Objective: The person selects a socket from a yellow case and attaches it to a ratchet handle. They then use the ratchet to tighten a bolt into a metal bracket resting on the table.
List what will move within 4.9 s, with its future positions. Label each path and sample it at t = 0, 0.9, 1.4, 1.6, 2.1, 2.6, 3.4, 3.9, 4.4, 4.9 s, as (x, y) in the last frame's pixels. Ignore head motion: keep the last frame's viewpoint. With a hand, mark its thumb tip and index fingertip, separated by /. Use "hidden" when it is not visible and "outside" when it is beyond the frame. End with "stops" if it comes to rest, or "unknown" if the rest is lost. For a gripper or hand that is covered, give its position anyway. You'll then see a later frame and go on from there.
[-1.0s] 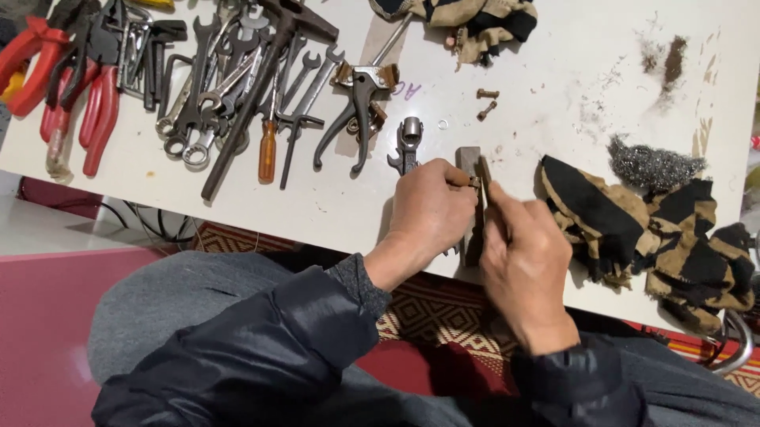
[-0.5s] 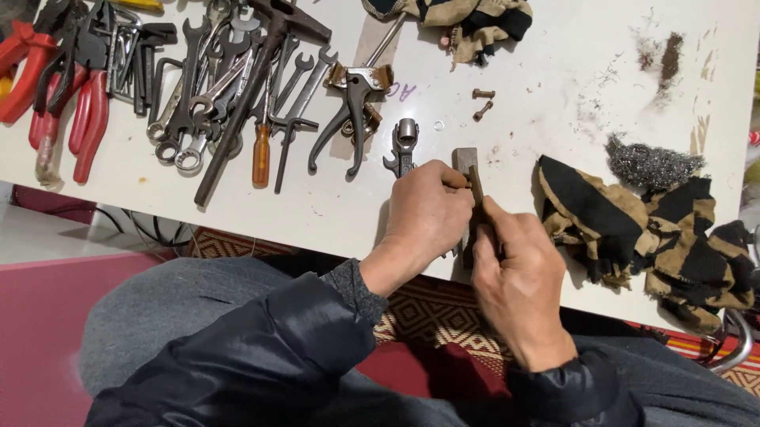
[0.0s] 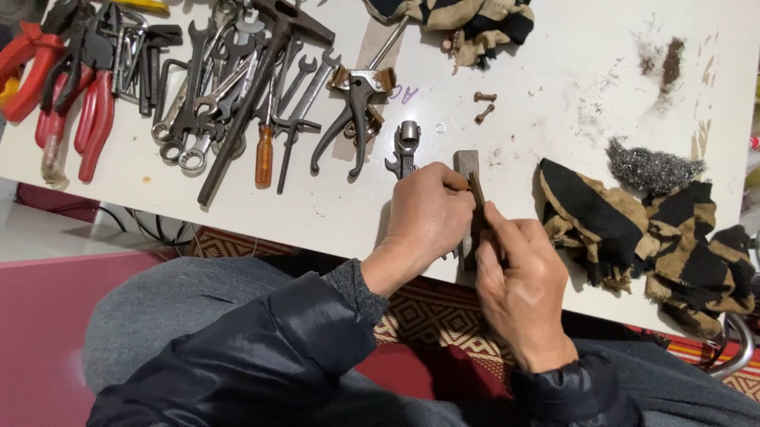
flat metal file: (484, 218) (487, 215) (546, 194) (530, 207) (487, 210) (481, 209) (485, 211) (482, 208) (483, 204) (482, 202)
left hand: (465, 194)/(460, 184) (468, 196)/(464, 186) (483, 202)/(462, 185) (477, 199)/(465, 183) (470, 194)/(468, 186) (462, 196)/(467, 184) (470, 205)/(466, 187) stops
right hand: (487, 234)/(485, 208) (492, 229)/(489, 202) (532, 213)/(543, 179) (519, 226)/(532, 184) (489, 242)/(493, 203) (484, 241)/(487, 205) (491, 244)/(489, 216) (490, 239)/(488, 210) (490, 234)/(488, 204) (490, 232)/(488, 204)

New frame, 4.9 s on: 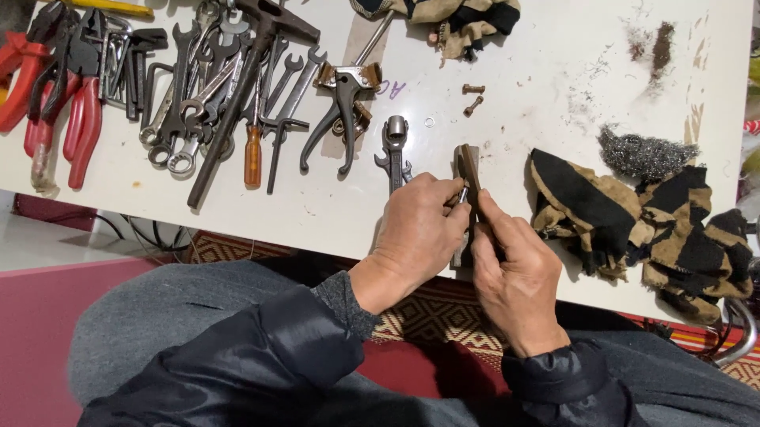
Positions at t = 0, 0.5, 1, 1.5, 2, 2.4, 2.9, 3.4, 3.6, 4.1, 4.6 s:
flat metal file: (475, 199) (479, 203) (476, 205) (479, 206) (480, 204) (495, 202) (491, 209) (487, 206) (486, 210) (489, 213) (489, 203)
left hand: (464, 203)/(456, 185) (465, 203)/(461, 189) (464, 204)/(464, 192) (465, 207)/(461, 189) (468, 205)/(463, 189) (471, 209)/(466, 181) (475, 206)/(468, 188) (471, 197)/(473, 185) (469, 197)/(473, 186) (473, 199)/(475, 191) (472, 199)/(469, 186)
right hand: (484, 230)/(481, 202) (485, 235)/(484, 204) (484, 242)/(485, 206) (487, 238)/(484, 205) (489, 237)/(484, 204) (504, 237)/(506, 208) (499, 240)/(498, 210) (493, 236)/(493, 204) (494, 238)/(494, 208) (497, 241)/(498, 210) (496, 230)/(493, 202)

